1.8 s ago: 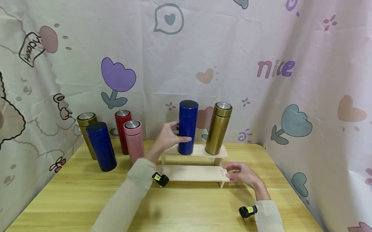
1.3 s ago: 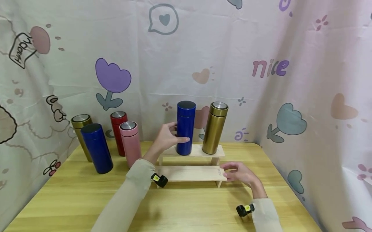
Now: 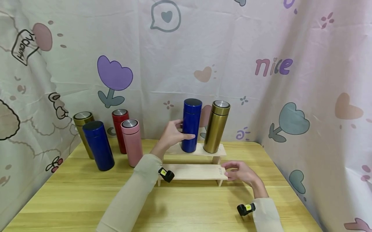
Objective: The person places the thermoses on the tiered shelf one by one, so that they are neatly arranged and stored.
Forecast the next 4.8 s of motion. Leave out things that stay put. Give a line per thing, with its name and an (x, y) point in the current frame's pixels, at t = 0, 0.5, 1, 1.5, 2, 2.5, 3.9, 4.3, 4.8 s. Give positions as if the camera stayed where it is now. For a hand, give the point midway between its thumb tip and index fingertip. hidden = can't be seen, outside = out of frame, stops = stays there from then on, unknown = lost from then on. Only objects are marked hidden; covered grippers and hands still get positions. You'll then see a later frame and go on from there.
left hand: (186, 128) (188, 128) (189, 128) (188, 128) (181, 128) (168, 133) (130, 155) (123, 160) (125, 154)

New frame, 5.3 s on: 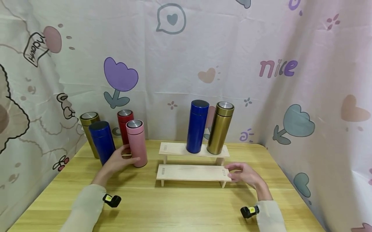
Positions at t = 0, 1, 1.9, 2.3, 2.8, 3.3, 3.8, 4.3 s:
pink thermos: (137, 143) (137, 143) (138, 143) (138, 144) (138, 142) (139, 141) (141, 138) (143, 136)
left hand: (129, 153) (133, 152) (132, 144) (132, 144) (131, 142) (132, 140) (135, 138) (137, 136)

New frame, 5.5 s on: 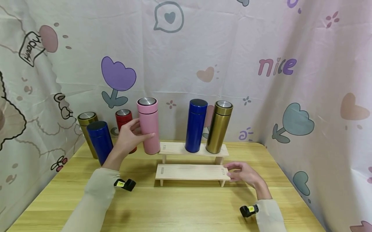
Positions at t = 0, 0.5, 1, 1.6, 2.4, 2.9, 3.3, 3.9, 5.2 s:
pink thermos: (149, 126) (155, 124) (161, 123) (167, 122) (171, 124) stops
left hand: (144, 126) (150, 124) (156, 123) (162, 123) (167, 123) (168, 124) (168, 124) (167, 124) (149, 130)

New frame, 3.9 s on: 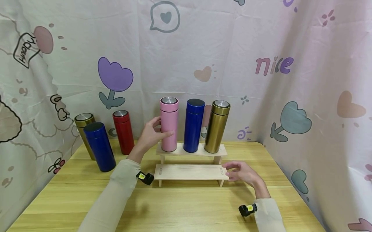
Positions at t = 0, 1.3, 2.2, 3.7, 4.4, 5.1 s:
left hand: (165, 124) (147, 131) (124, 144) (93, 154) (89, 150) (90, 151)

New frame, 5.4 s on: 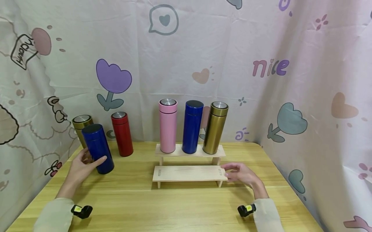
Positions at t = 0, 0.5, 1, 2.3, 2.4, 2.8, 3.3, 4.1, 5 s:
blue thermos: (99, 149) (99, 148) (99, 149) (105, 146) (105, 146) (109, 146) (115, 146) (130, 145) (141, 144)
left hand: (89, 152) (91, 151) (91, 151) (95, 147) (96, 147) (101, 147) (108, 147) (125, 146) (139, 145)

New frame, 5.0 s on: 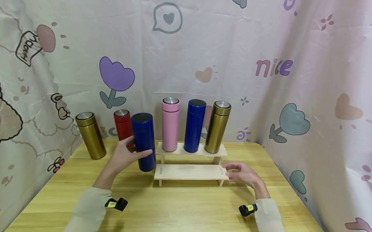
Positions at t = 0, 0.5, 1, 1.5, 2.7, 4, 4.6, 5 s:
blue thermos: (144, 142) (150, 143) (157, 145) (164, 146) (178, 148) (194, 151) (202, 149) (209, 148)
left hand: (141, 143) (148, 145) (155, 146) (162, 147) (177, 151) (192, 154) (201, 152) (207, 151)

